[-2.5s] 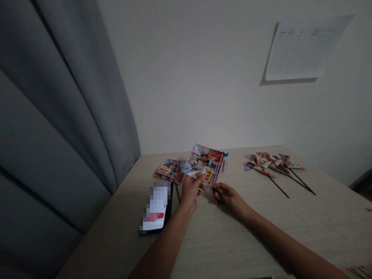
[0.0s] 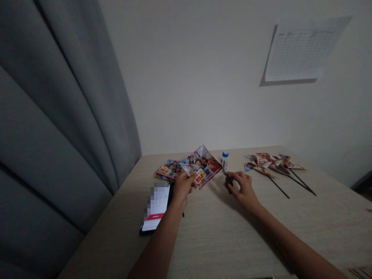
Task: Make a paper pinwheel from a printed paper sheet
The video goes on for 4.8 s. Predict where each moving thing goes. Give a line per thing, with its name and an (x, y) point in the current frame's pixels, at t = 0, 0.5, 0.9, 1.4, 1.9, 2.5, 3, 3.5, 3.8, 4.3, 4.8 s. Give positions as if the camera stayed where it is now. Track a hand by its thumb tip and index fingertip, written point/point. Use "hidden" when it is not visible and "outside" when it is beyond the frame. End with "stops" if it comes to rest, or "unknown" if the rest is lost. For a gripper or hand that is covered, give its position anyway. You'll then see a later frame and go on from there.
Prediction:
colorful printed paper square: (201, 166) (209, 177) (210, 177) (214, 171) (212, 171) (210, 170) (211, 170) (210, 169) (201, 163) (192, 161) (192, 160)
black-handled scissors: (227, 178) (230, 177) (228, 177) (230, 176) (227, 177) (224, 179) (224, 179) (224, 179) (222, 182) (216, 186) (214, 189)
left hand: (200, 173)/(196, 173) (207, 181)/(202, 183) (205, 180)/(202, 181) (204, 184)/(201, 186) (203, 176)/(201, 177) (209, 185)/(209, 182) (216, 187)/(213, 185) (213, 186)/(211, 183) (205, 181)/(203, 178) (200, 177)/(196, 177) (199, 175)/(195, 175)

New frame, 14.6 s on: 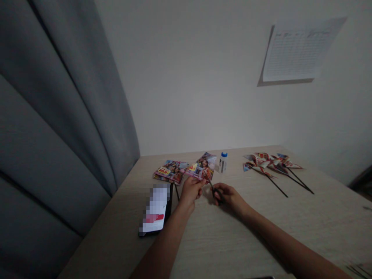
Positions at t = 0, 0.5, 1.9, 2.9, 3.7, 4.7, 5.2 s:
colorful printed paper square: (202, 167) (200, 164) (201, 167) (203, 169) (204, 169) (198, 171) (208, 175)
black-handled scissors: (213, 188) (215, 190) (214, 190) (213, 188) (212, 187) (217, 187) (227, 179)
left hand: (208, 179)/(203, 179) (204, 176)/(199, 178) (204, 175)/(198, 179) (205, 176)/(199, 178) (205, 176)/(199, 178) (202, 175)/(197, 177) (203, 181)/(200, 183)
right hand: (214, 195)/(212, 192) (214, 193)/(213, 190) (213, 193)/(212, 191) (214, 192)/(212, 190) (214, 193)/(212, 191) (219, 194)/(217, 189) (227, 184)/(226, 175)

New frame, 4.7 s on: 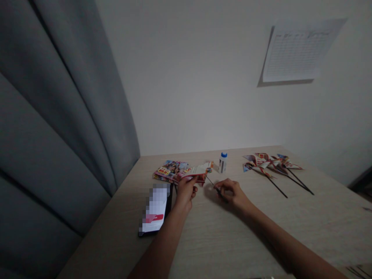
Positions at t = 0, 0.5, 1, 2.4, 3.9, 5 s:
colorful printed paper square: (197, 171) (207, 175) (209, 178) (211, 170) (192, 163) (190, 161)
black-handled scissors: (216, 188) (226, 179) (227, 179) (225, 178) (217, 188) (214, 192)
left hand: (201, 175)/(196, 177) (203, 181)/(200, 183) (204, 182)/(200, 185) (212, 184)/(210, 186) (198, 177)/(194, 179) (198, 175)/(194, 177)
right hand: (217, 194)/(216, 189) (227, 184)/(225, 176) (230, 184)/(227, 175) (222, 181)/(225, 174) (216, 193)/(214, 191) (215, 199)/(212, 198)

